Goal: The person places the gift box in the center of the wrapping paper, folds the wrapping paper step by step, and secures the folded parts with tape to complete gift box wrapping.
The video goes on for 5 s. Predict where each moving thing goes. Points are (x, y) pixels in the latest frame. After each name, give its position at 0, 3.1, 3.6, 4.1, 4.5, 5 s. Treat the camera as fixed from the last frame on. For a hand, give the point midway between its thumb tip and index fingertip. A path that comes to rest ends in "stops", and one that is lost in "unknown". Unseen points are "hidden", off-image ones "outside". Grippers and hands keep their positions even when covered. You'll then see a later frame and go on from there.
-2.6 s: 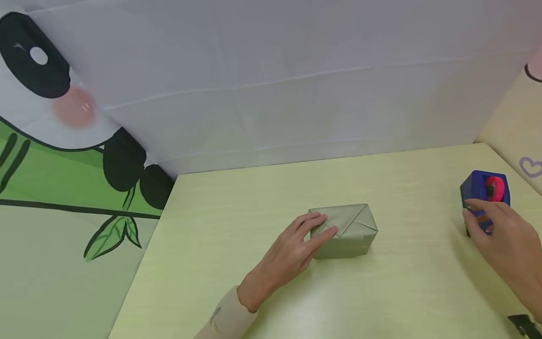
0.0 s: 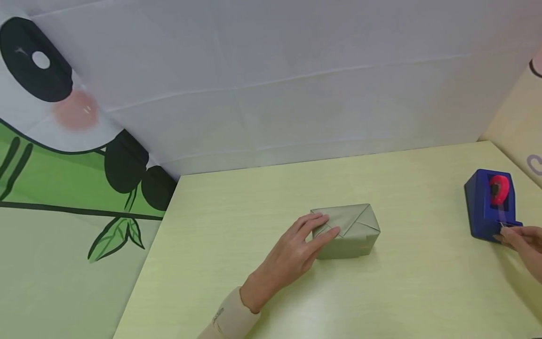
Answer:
piece of clear tape: (503, 220) hidden hidden (459, 229) (443, 230) (427, 229)

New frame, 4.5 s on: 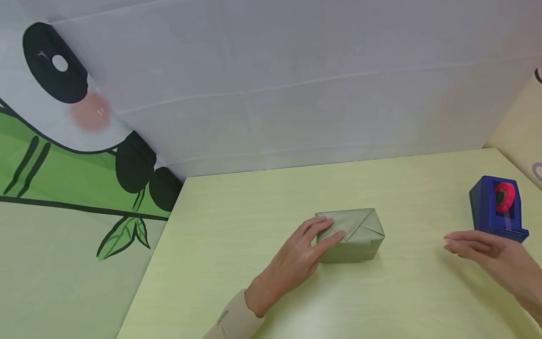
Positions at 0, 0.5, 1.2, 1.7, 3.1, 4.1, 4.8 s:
piece of clear tape: (446, 240) (430, 238) (402, 229) (391, 232) (351, 237) (351, 242) (352, 241)
left hand: (327, 236) (326, 236) (328, 236) (330, 233) (331, 229) (339, 236) (344, 235)
right hand: (438, 241) (423, 234) (404, 237) (391, 234) (356, 240) (351, 246) (350, 247)

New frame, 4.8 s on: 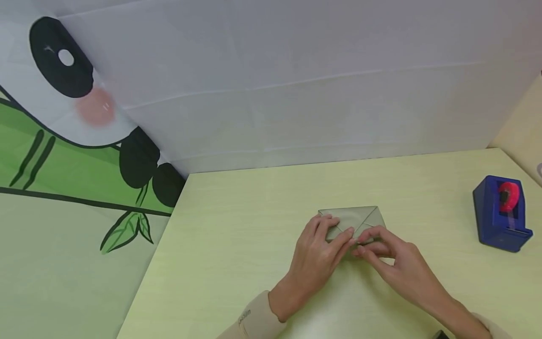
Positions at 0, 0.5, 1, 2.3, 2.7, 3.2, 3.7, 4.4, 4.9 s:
piece of clear tape: (353, 242) (354, 238) (353, 240) (351, 242) (351, 232) (350, 222) (350, 206) hidden hidden
left hand: (345, 235) (345, 234) (337, 235) (317, 244) (318, 242) (320, 237) (322, 225) (319, 229) (317, 229)
right hand: (351, 247) (362, 240) (366, 240) (362, 248) (366, 245) (369, 235) (370, 225) (369, 231) (365, 232)

